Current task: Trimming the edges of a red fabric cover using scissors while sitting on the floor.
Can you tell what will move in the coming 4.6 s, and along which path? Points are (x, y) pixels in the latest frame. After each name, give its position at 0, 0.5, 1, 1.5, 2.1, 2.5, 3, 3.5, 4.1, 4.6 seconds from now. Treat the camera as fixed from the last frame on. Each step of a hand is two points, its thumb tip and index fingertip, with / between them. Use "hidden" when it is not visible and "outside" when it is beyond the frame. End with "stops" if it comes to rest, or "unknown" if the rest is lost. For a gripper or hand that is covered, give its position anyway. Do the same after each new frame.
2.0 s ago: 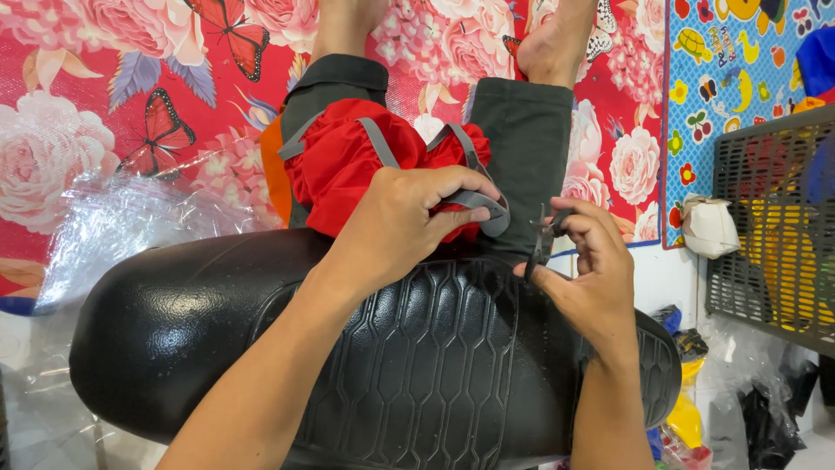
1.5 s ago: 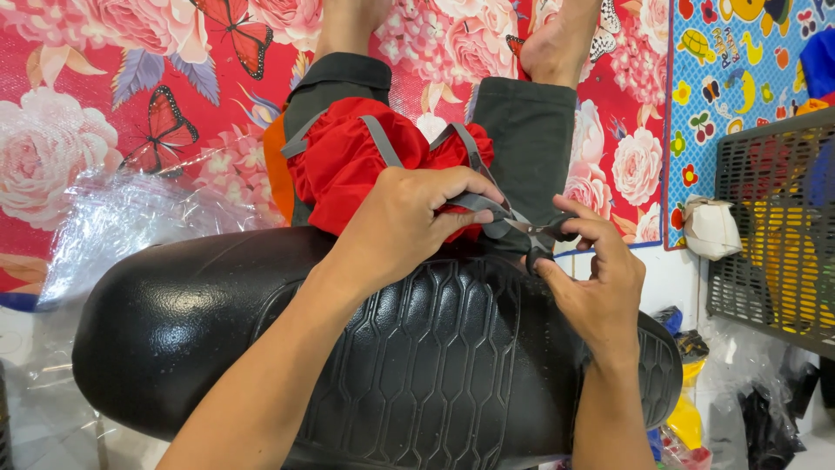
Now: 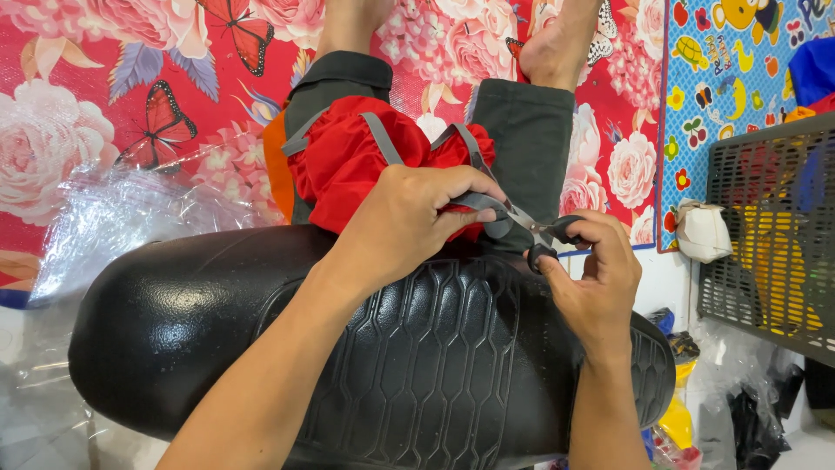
black-handled scissors: (538, 232) (537, 231) (538, 231) (538, 231) (539, 230) (593, 252) (495, 271) (463, 320) (526, 285) (540, 233)
left hand: (494, 220)/(499, 201) (493, 221)/(497, 200) (493, 219)/(498, 195) (494, 223)/(499, 198) (488, 222)/(493, 197) (498, 232)/(510, 212) (487, 217)/(490, 191) (492, 202)/(494, 166) (498, 227)/(510, 197) (494, 233)/(505, 203)
right hand: (534, 245)/(564, 230) (537, 242)/(561, 227) (545, 240)/(567, 224) (540, 241)/(564, 229) (536, 239)/(564, 233) (553, 273)/(567, 237) (486, 279)/(512, 257) (473, 329)/(474, 294) (511, 309)/(519, 279) (524, 259)/(570, 233)

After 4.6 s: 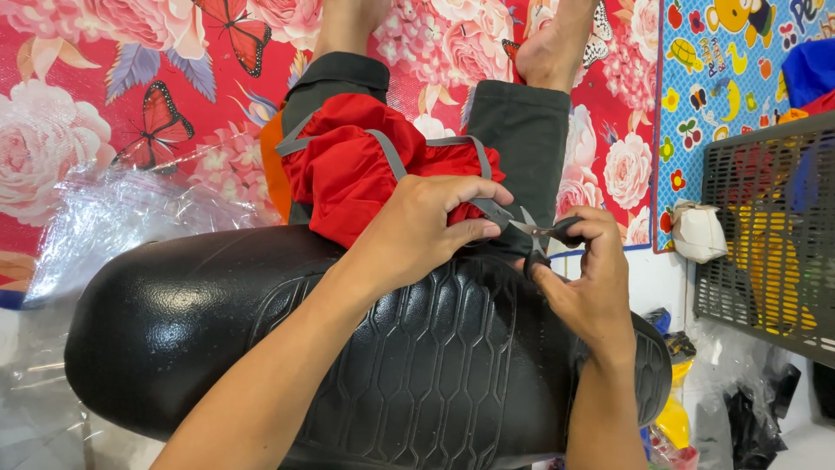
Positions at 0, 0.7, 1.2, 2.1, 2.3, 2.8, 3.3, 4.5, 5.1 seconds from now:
black-handled scissors: (538, 234) (532, 236) (530, 235) (527, 234) (527, 233) (527, 232) (524, 231) (515, 231) (530, 229)
left hand: (493, 233)/(503, 203) (485, 235)/(498, 208) (482, 233)/(494, 205) (481, 230)/(491, 200) (480, 230)/(490, 200) (478, 230)/(490, 199) (474, 230)/(485, 201) (470, 229)/(481, 201) (478, 220)/(490, 190)
right hand: (522, 259)/(567, 234) (534, 249)/(560, 230) (533, 245)/(558, 230) (522, 249)/(552, 233) (525, 247)/(553, 230) (532, 237)/(555, 227) (520, 240)/(549, 232) (513, 241)/(539, 233) (517, 242)/(557, 232)

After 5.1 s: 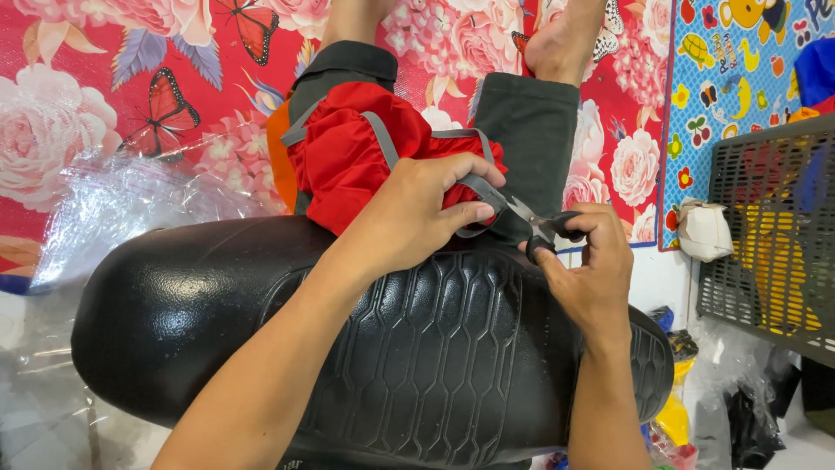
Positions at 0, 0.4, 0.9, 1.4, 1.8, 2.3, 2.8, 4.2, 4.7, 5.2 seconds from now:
black-handled scissors: (538, 225) (531, 225) (527, 227) (524, 227) (518, 230) (523, 228) (538, 224) (520, 229) (522, 228) (536, 223)
right hand: (524, 237)/(565, 228) (522, 238)/(557, 227) (520, 243)/(551, 230) (518, 245)/(550, 230) (517, 248)/(546, 232) (522, 240)/(549, 230) (524, 240)/(563, 231) (516, 239)/(548, 230) (520, 236)/(549, 229) (525, 235)/(558, 229)

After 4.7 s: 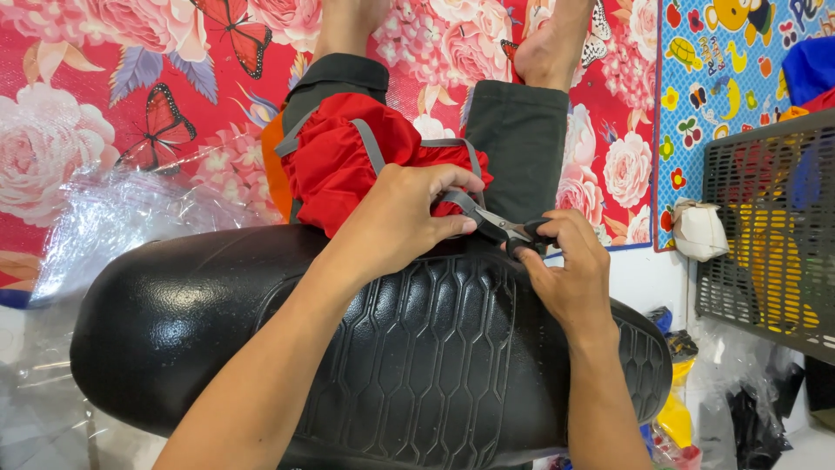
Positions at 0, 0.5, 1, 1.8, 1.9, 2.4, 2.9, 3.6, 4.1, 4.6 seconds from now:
red fabric cover with gray trim: (360, 158) (361, 160) (368, 163) (369, 162) (367, 161) (369, 161) (371, 163) (372, 167) (379, 169) (370, 165)
black-handled scissors: (511, 231) (525, 226) (541, 225) (540, 222) (529, 222) (530, 220) (521, 222) (512, 226) (531, 204) (519, 223)
left hand: (468, 230)/(478, 189) (473, 231)/(484, 193) (478, 215)/(491, 197) (471, 198)/(483, 175) (470, 195)/(484, 172) (472, 194)/(484, 170) (472, 191)/(484, 169) (477, 186)/(485, 165) (498, 200)/(503, 185) (482, 176)/(482, 157)
right hand: (510, 240)/(538, 232) (516, 238)/(547, 232) (511, 243)/(546, 234) (507, 240)/(543, 222) (503, 245)/(542, 225) (516, 236)/(551, 225) (506, 239)/(543, 229) (486, 240)/(523, 234) (511, 216)/(516, 220) (489, 236)/(529, 230)

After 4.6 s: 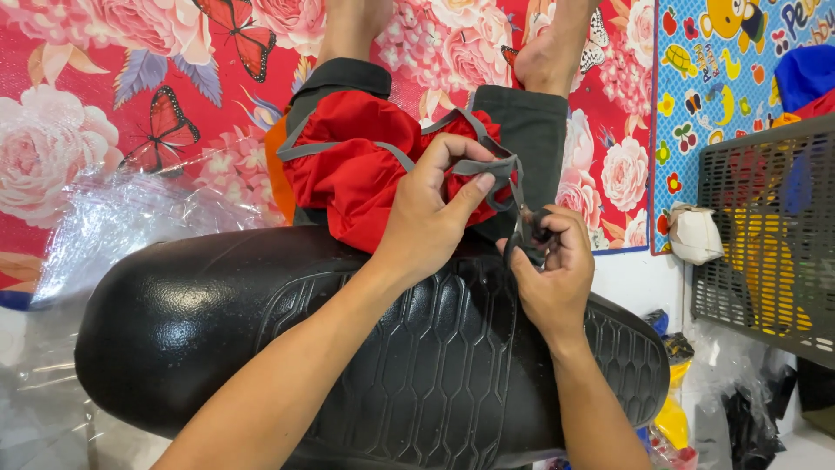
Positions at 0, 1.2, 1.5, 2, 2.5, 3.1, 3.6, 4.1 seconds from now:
red fabric cover with gray trim: (378, 167) (374, 167) (372, 167) (384, 168) (389, 171) (389, 166) (388, 169) (408, 180)
black-handled scissors: (523, 225) (529, 217) (527, 214) (594, 224) (559, 217) (565, 227) (629, 224) (629, 222)
left hand: (489, 178)/(489, 159) (498, 189)/(500, 165) (494, 185)/(496, 163) (492, 194)/(505, 171) (504, 200)/(521, 185) (512, 208)/(514, 191) (493, 237)/(502, 203) (520, 236)/(524, 241)
right hand: (494, 238)/(533, 231) (521, 228)/(544, 228) (518, 227)/(539, 230) (577, 251)/(572, 184) (519, 236)/(558, 185) (524, 238)/(554, 196) (609, 244)/(565, 204) (606, 237)/(595, 190)

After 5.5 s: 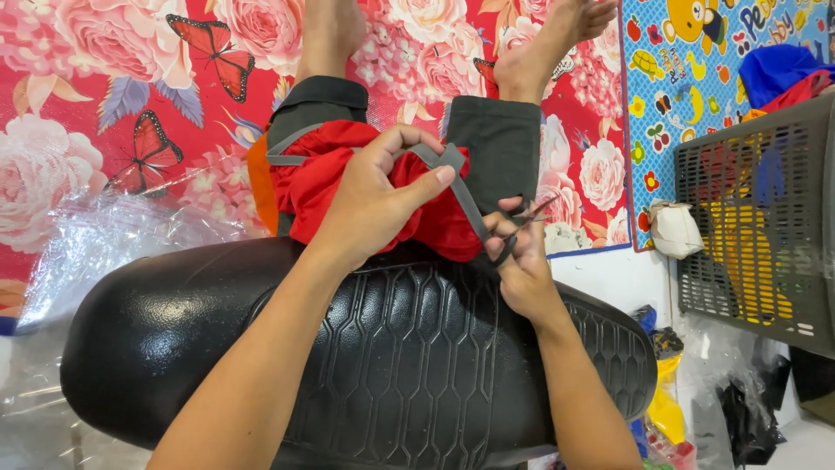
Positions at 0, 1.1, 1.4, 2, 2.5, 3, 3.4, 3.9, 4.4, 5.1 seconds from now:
red fabric cover with gray trim: (365, 189) (360, 160) (337, 179) (343, 186) (356, 178) (348, 179) (335, 181) stops
black-handled scissors: (521, 225) (528, 221) (527, 226) (541, 225) (596, 221) (565, 222) (552, 221) (506, 284) (516, 266) (542, 224)
left hand: (452, 175)/(444, 148) (281, 80)/(262, 47) (462, 212)/(473, 182) (474, 282)/(487, 255) (452, 192)/(450, 175) (449, 188)/(459, 164) (466, 216)/(473, 202) (451, 175)/(463, 161) (449, 180)/(458, 171) (454, 225)/(449, 224)
right hand: (491, 237)/(506, 203) (509, 237)/(523, 204) (503, 244)/(521, 210) (514, 251)/(520, 221) (561, 223)/(590, 205) (530, 230)/(566, 199) (520, 239)/(559, 213) (491, 269)/(512, 259) (499, 261)/(523, 244) (506, 234)/(544, 196)

